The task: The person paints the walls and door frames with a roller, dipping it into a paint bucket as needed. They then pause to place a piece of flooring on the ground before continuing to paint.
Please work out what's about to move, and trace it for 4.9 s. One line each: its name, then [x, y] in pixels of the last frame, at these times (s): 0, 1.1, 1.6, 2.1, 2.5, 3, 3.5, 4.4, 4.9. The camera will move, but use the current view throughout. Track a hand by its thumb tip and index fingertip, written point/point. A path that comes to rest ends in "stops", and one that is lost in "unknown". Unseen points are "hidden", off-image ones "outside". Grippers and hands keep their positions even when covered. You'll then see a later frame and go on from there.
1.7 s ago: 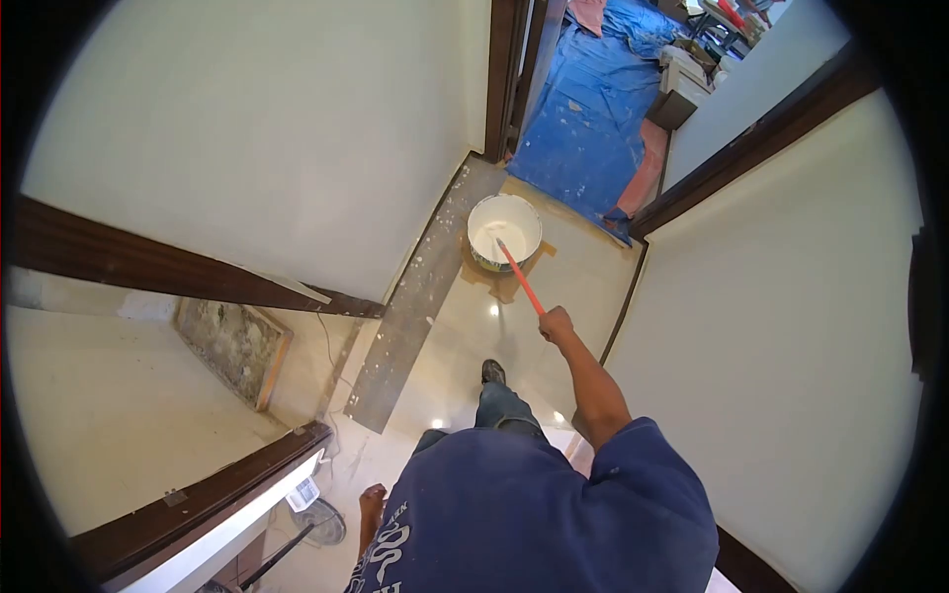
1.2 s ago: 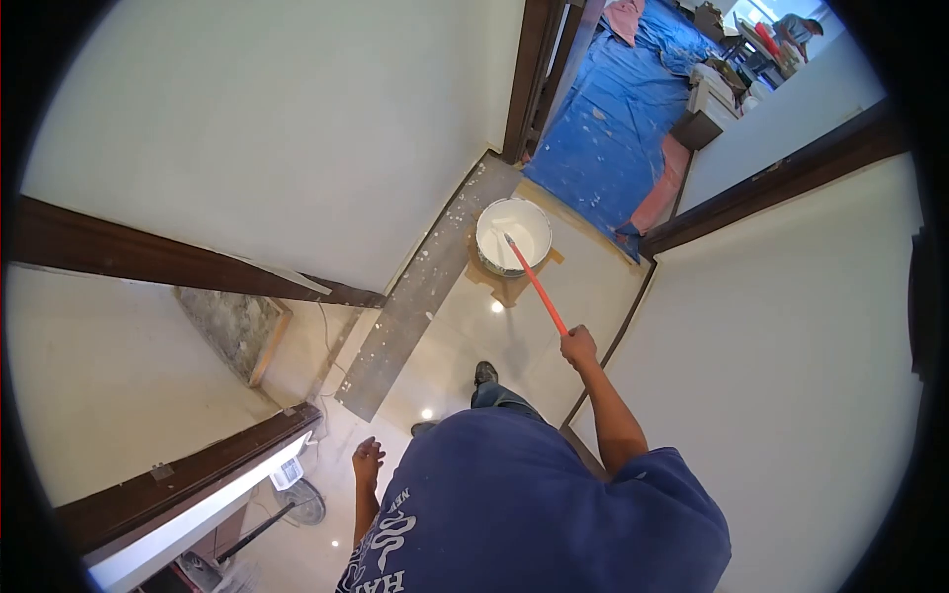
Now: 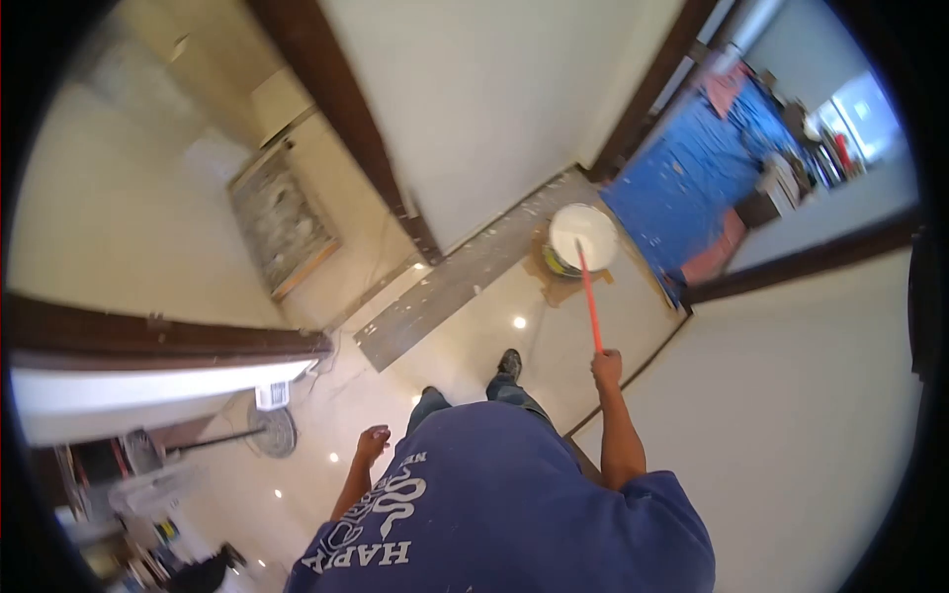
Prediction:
paint roller with orange extension pole: [589, 289] [543, 367] [390, 388] [44, 372] hidden hidden hidden hidden hidden
left hand: [388, 430]/[387, 426] [345, 447]/[346, 443] unknown
right hand: [601, 353]/[605, 354] [534, 427]/[529, 437] unknown

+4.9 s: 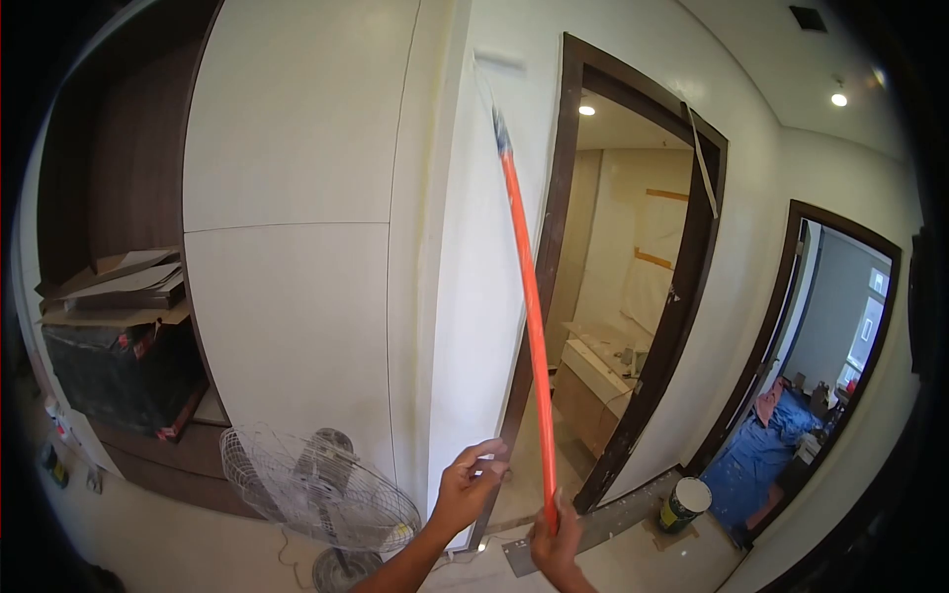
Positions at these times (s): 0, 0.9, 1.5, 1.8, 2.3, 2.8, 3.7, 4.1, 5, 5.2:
paint roller with orange extension pole: [525, 259] [531, 49] outside [511, 167] [472, 397] [490, 289] [476, 442] [497, 383] [581, 188] [554, 252]
left hand: [499, 466]/[499, 444] [453, 516]/[448, 496] [445, 520]/[438, 501] [468, 454]/[465, 432] [501, 488]/[497, 472] [500, 331]/[498, 319] [516, 525]/[510, 514] [522, 464]/[514, 451] [588, 262]/[558, 230] [569, 309]/[543, 278]
right hand: [545, 516]/[557, 492] [574, 233]/[586, 191] [566, 124]/[573, 91] [532, 421]/[549, 382] outside [496, 532]/[506, 501] outside [532, 591]/[529, 580] [583, 390]/[574, 379] [558, 484]/[551, 478]

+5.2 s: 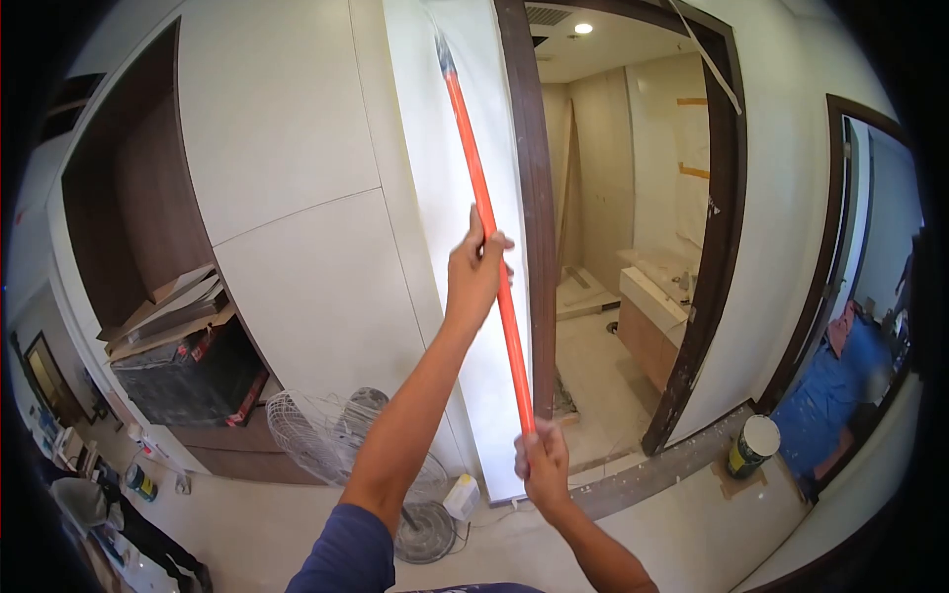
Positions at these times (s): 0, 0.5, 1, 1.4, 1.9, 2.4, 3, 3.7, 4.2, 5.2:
paint roller with orange extension pole: [477, 178] [510, 365] [515, 320] [521, 407] [522, 275] [514, 157] outside [499, 111] [495, 72] [515, 371]
left hand: [501, 235]/[478, 208] [543, 460]/[524, 433] [552, 415]/[531, 386] [559, 494]/[544, 471] [567, 360]/[541, 331] [520, 310]/[498, 266] [415, 414]/[401, 380] [467, 418]/[460, 393] [487, 419]/[482, 396] [530, 413]/[531, 402]
right hand: [530, 433]/[527, 426] [557, 556]/[549, 563] [570, 528]/[557, 538] [575, 579]/[565, 587] [575, 525]/[584, 506] [573, 432]/[586, 400] [486, 15]/outside [557, 367]/[570, 334] [552, 287]/[564, 254] [565, 556]/[563, 556]

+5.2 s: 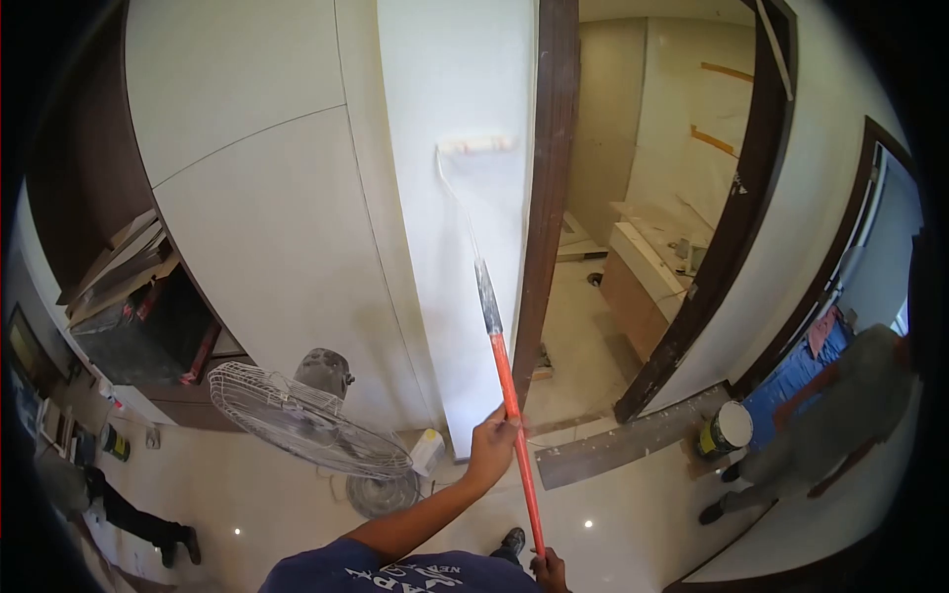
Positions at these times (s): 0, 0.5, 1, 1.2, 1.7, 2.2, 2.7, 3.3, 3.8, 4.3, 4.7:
paint roller with orange extension pole: [498, 348] [472, 342] [454, 294] [466, 332] [435, 321] [461, 359] [460, 288] [442, 157] [447, 106] [496, 347] [561, 451]
left hand: [517, 418]/[519, 401] [504, 394]/[504, 381] [480, 346]/[478, 333] [486, 373]/[486, 362] [461, 357]/[461, 347] [486, 390]/[486, 381] [499, 346]/[502, 333] [486, 217]/[480, 210] [502, 174]/[494, 159] [539, 390]/[530, 371] [587, 485]/[591, 472]
right hand: [537, 556]/[535, 553] [524, 506]/[524, 516] [500, 463]/[498, 474] [506, 481]/[507, 489] [490, 474]/[493, 480] [513, 490]/[513, 499] [520, 462]/[512, 467] [520, 427]/[505, 446] [513, 389]/[508, 410] [574, 511]/[567, 525] [577, 566]/[581, 572]

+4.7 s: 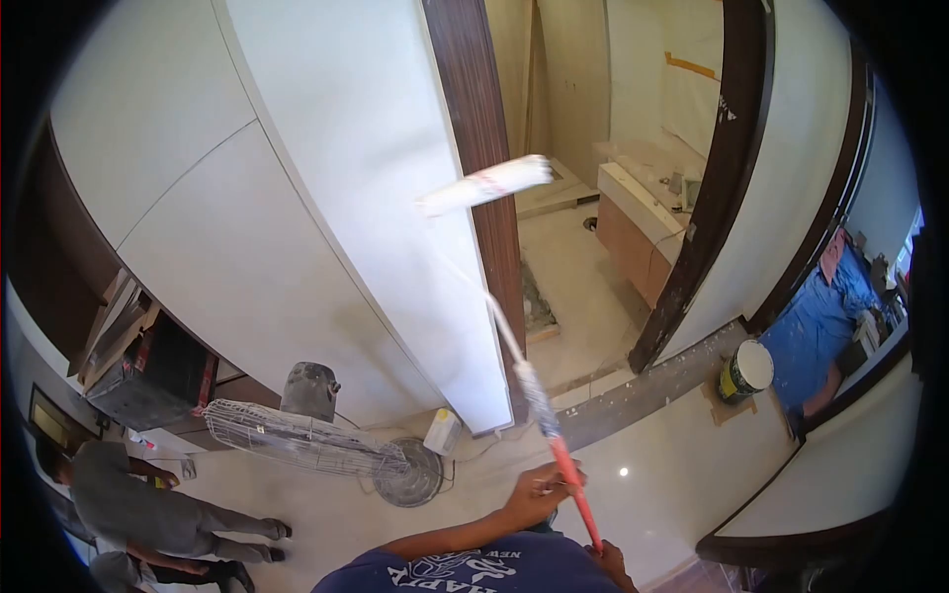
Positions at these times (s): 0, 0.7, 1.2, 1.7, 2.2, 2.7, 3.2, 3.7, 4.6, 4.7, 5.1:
paint roller with orange extension pole: [555, 437] [732, 433] [769, 432] [783, 385] [784, 358] [792, 352] [786, 357] [784, 357] [767, 413] [767, 415] [787, 392]
left hand: [573, 487]/[578, 471] [711, 527]/[702, 533] [752, 457]/[746, 467] [729, 381]/[721, 380] [681, 419]/[679, 419] [726, 390]/[717, 393] [721, 411]/[714, 414] [680, 402]/[673, 404] [607, 475]/[601, 476] [598, 478]/[592, 476] [665, 463]/[668, 457]
right hand: [588, 549]/[594, 553] [683, 568]/[677, 582] [750, 520]/[744, 532] [791, 439]/[789, 447] [794, 385]/[793, 388] [811, 383]/[809, 386] [806, 388]/[804, 389] [800, 394]/[799, 396] [763, 457]/[763, 459] [759, 462]/[758, 464] [742, 516]/[737, 519]

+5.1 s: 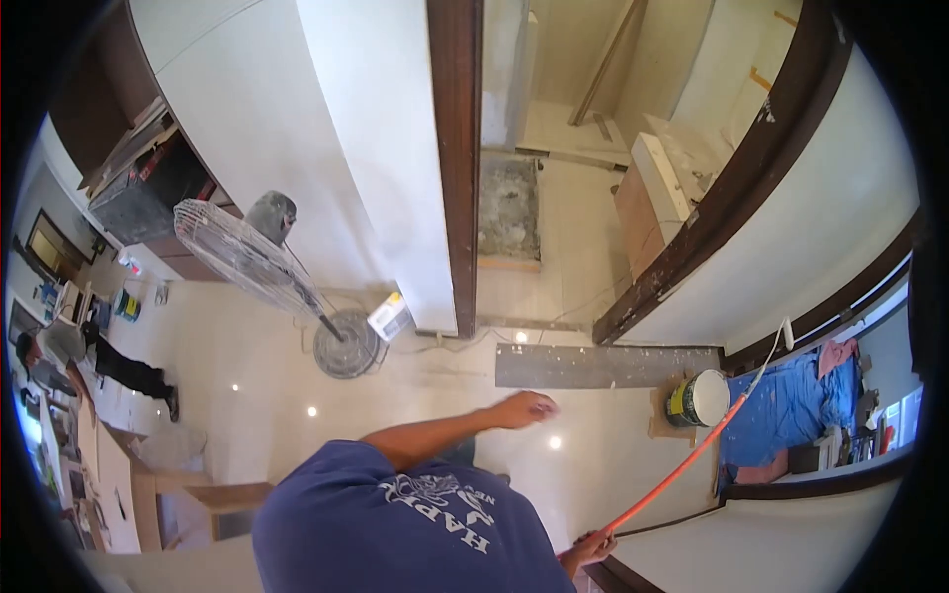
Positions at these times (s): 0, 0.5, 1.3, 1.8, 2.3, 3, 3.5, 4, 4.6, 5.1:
paint roller with orange extension pole: [719, 427] [575, 317] [371, 258] [388, 321] [399, 357] [385, 317] [354, 217] [359, 226] [344, 179] [378, 310]
left hand: [549, 415]/[556, 412] [442, 411]/[489, 388] [345, 318]/[366, 315] [372, 364]/[387, 364] [394, 390]/[402, 394] [371, 363]/[384, 364] [336, 275]/[357, 272] [344, 285]/[366, 278] [322, 236]/[347, 230] [366, 355]/[380, 353]
right hand: [611, 531]/[607, 531] [415, 518]/[413, 521] [380, 493]/[382, 496] [384, 516]/[386, 522] [383, 532]/[386, 540] [382, 514]/[386, 520] [373, 477]/[373, 487] [378, 477]/[379, 488] [369, 455]/[371, 467] [374, 507]/[376, 517]

